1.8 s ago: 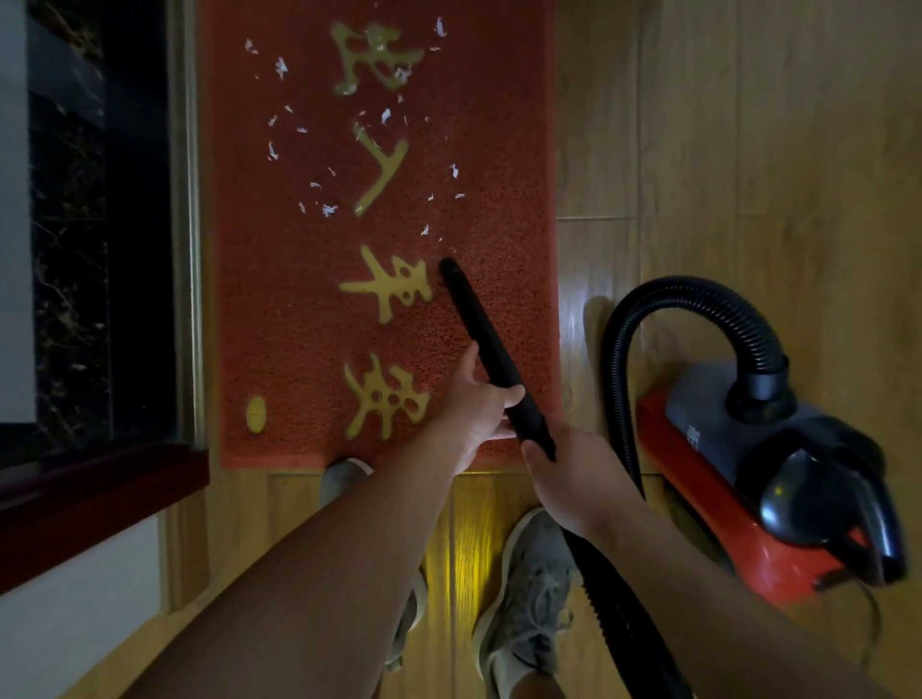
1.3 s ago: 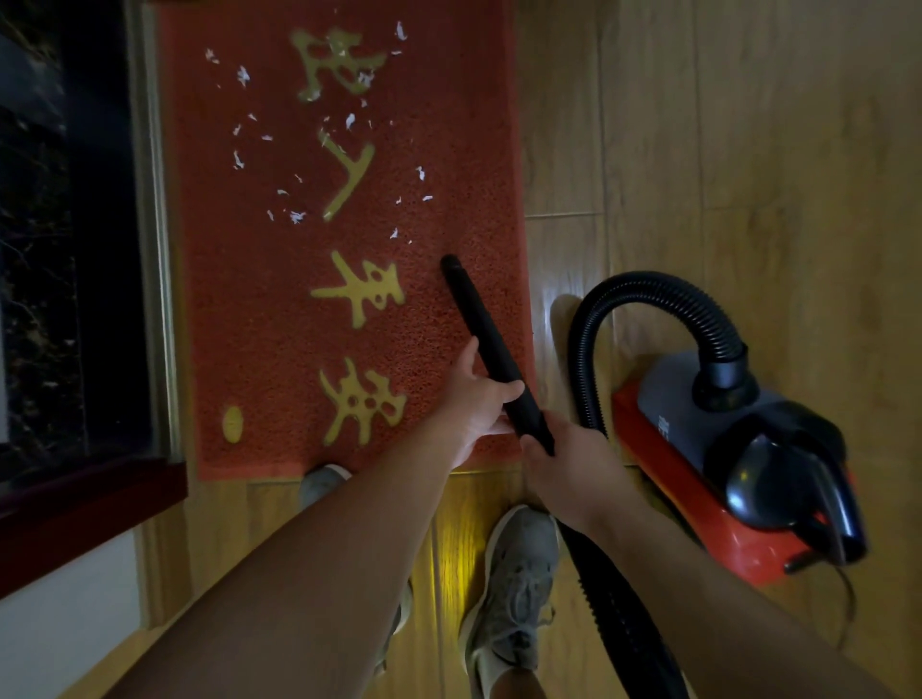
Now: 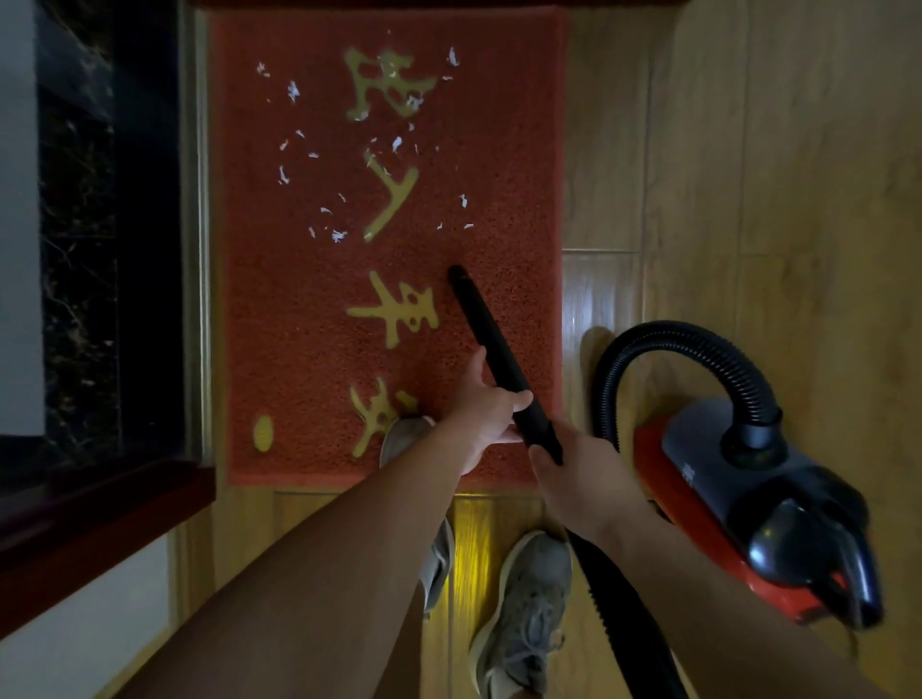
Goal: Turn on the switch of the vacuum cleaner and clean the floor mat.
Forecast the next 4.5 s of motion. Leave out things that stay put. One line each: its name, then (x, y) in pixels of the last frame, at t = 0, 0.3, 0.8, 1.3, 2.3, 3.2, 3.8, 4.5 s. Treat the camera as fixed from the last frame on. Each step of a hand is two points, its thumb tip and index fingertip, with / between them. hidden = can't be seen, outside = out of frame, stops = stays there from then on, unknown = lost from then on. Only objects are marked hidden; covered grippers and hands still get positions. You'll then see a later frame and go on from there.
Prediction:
black vacuum wand with hose: (507, 369) (516, 358) (484, 313) (504, 322) (506, 301) (423, 315) (353, 303) (342, 292)
left hand: (530, 399)/(488, 346) (538, 391)/(496, 339) (505, 346)/(468, 299) (526, 357)/(489, 306) (524, 332)/(488, 283) (444, 343)/(408, 301) (380, 327)/(348, 295) (367, 316)/(341, 282)
right hand: (536, 442)/(533, 439) (545, 431)/(544, 435) (510, 382)/(509, 385) (531, 396)/(528, 398) (526, 367)/(524, 369) (449, 376)/(443, 365) (382, 356)/(381, 343) (363, 347)/(367, 332)

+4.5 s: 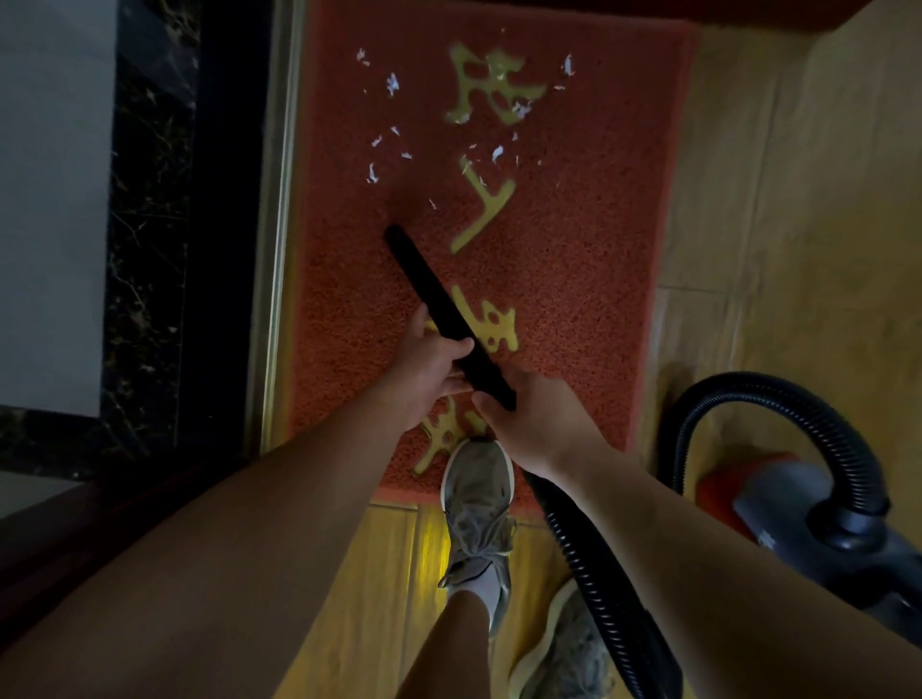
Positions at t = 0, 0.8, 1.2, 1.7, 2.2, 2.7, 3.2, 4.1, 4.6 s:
black vacuum wand with hose: (451, 320) (435, 279) (429, 257) (455, 242) (484, 262) (517, 300) (558, 307) (524, 242) (552, 235)
left hand: (471, 346)/(439, 303) (454, 309)/(423, 269) (448, 284)/(420, 246) (474, 273)/(445, 233) (504, 294)/(467, 253) (533, 330)/(495, 283) (571, 338)/(530, 289) (536, 276)/(509, 229) (564, 270)/(532, 223)
right hand: (480, 387)/(478, 368) (465, 348)/(475, 353) (461, 319)/(467, 328) (486, 304)/(487, 312) (519, 329)/(522, 341) (550, 370)/(553, 381) (591, 381)/(589, 397) (552, 308)/(554, 326) (578, 306)/(575, 319)

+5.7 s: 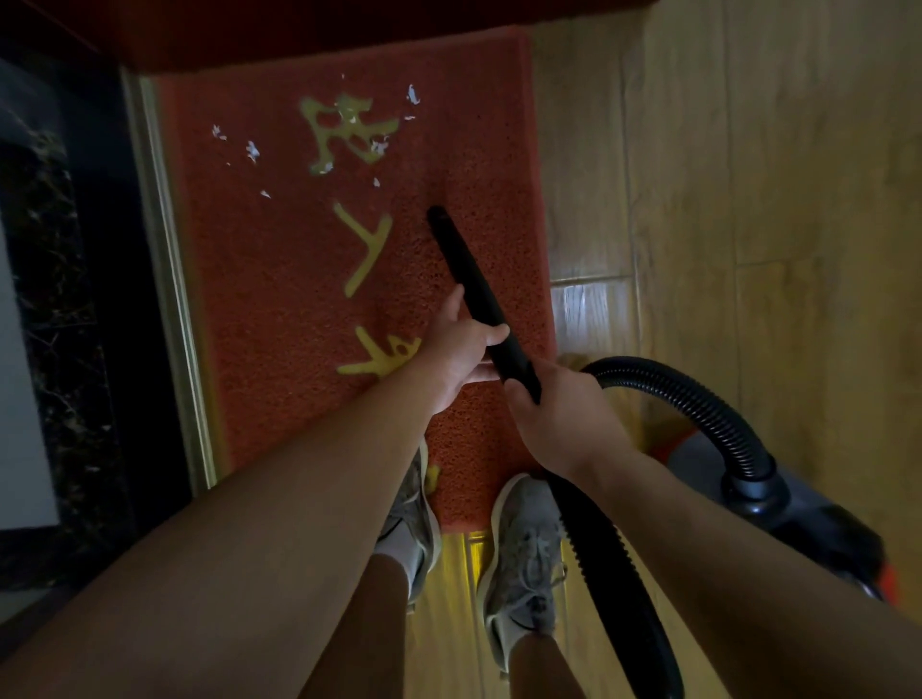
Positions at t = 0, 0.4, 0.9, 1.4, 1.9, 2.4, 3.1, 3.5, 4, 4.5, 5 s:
black vacuum wand with hose: (483, 304) (465, 289) (396, 270) (367, 285) (368, 278) (323, 256) (291, 242) (258, 229) (260, 222) (245, 181) (249, 179)
left hand: (503, 335)/(466, 287) (485, 318)/(451, 272) (422, 300)/(396, 257) (394, 313)/(367, 273) (396, 306)/(369, 262) (354, 285)/(329, 253) (323, 273)/(300, 243) (292, 254)/(269, 226) (294, 246)/(276, 219) (278, 207)/(264, 179) (281, 206)/(267, 174)
right hand: (512, 374)/(519, 390) (493, 360)/(500, 374) (425, 335)/(431, 348) (393, 345)/(404, 356) (391, 340)/(404, 348) (348, 313)/(364, 322) (314, 296)/(331, 304) (288, 276)/(299, 291) (291, 264)/(300, 277) (278, 229)/(297, 243) (284, 227)/(302, 238)

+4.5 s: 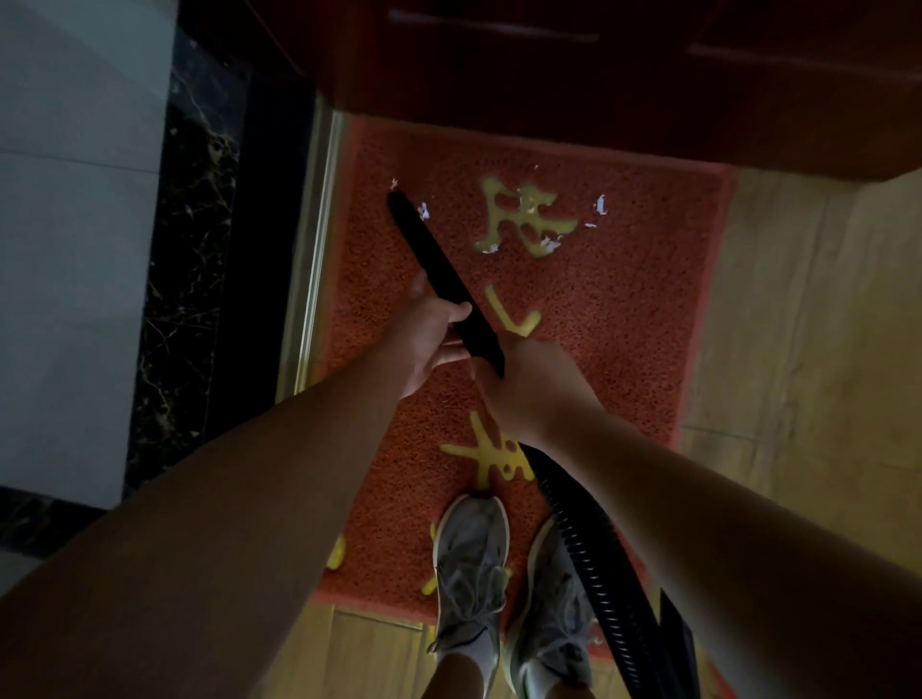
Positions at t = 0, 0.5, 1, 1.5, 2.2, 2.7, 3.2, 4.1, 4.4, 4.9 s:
black vacuum wand with hose: (448, 282) (453, 281) (471, 312) (491, 295) (517, 317) (534, 346) (562, 353) (588, 299) (585, 285) (594, 291)
left hand: (466, 311)/(453, 271) (470, 310)/(461, 270) (489, 341)/(474, 297) (505, 325)/(495, 283) (530, 347)/(511, 299) (546, 379)/(530, 325) (574, 382)/(556, 328) (591, 332)/(576, 280) (588, 318)/(574, 268) (598, 323)/(583, 273)
right hand: (478, 352)/(485, 362) (484, 350)/(490, 357) (504, 385)/(505, 388) (520, 365)/(521, 377) (543, 393)/(544, 399) (561, 420)/(557, 423) (597, 430)/(593, 445) (613, 374)/(607, 392) (609, 357)/(603, 379) (616, 362)/(610, 382)

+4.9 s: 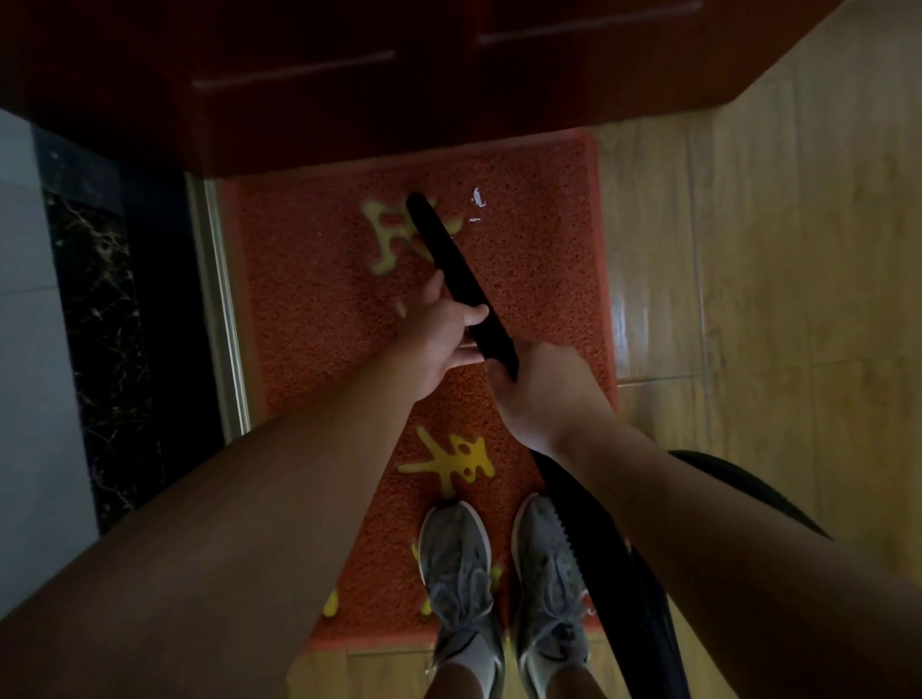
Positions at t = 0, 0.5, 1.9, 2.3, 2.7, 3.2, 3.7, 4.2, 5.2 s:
black vacuum wand with hose: (465, 287) (477, 337) (547, 330) (532, 312) (536, 298) (527, 303) (491, 355) (472, 416) (579, 604)
left hand: (483, 314)/(462, 270) (495, 366)/(466, 316) (557, 361)/(525, 311) (542, 342)/(519, 296) (547, 329)/(517, 281) (539, 334)/(511, 287) (506, 383)/(477, 334) (492, 442)/(461, 385) (603, 637)/(539, 536)
right hand: (493, 351)/(500, 369) (508, 408)/(514, 422) (573, 406)/(583, 427) (559, 387)/(567, 408) (564, 368)/(573, 390) (556, 375)/(562, 392) (521, 431)/(530, 447) (505, 498)/(515, 504) outside

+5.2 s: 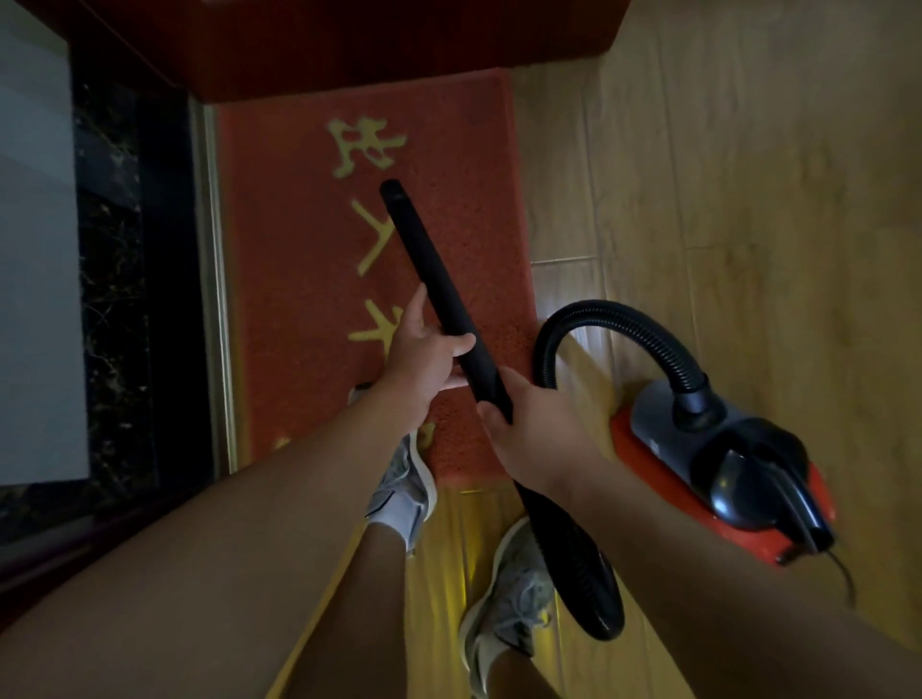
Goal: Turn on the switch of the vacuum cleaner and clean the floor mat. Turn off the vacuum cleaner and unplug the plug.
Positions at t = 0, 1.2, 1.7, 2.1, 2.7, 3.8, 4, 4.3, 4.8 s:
black vacuum wand with hose: (449, 307) (515, 444) (535, 484) (606, 518) (655, 509) (658, 482) (658, 486) (659, 483) (627, 475)
left hand: (471, 343)/(430, 285) (570, 667)/(523, 565) (607, 698)/(569, 596) (701, 691)/(662, 614) (735, 645)/(673, 579) (731, 620)/(677, 557) (732, 624)/(679, 562) (737, 623)/(679, 561) (699, 600)/(645, 542)
right hand: (483, 398)/(482, 390) (518, 492)/(524, 462) (541, 531)/(546, 500) (680, 578)/(682, 538) (819, 599)/(827, 623) (783, 545)/(787, 562) (788, 551)/(791, 573) (801, 560)/(804, 588) (789, 569)/(788, 570)

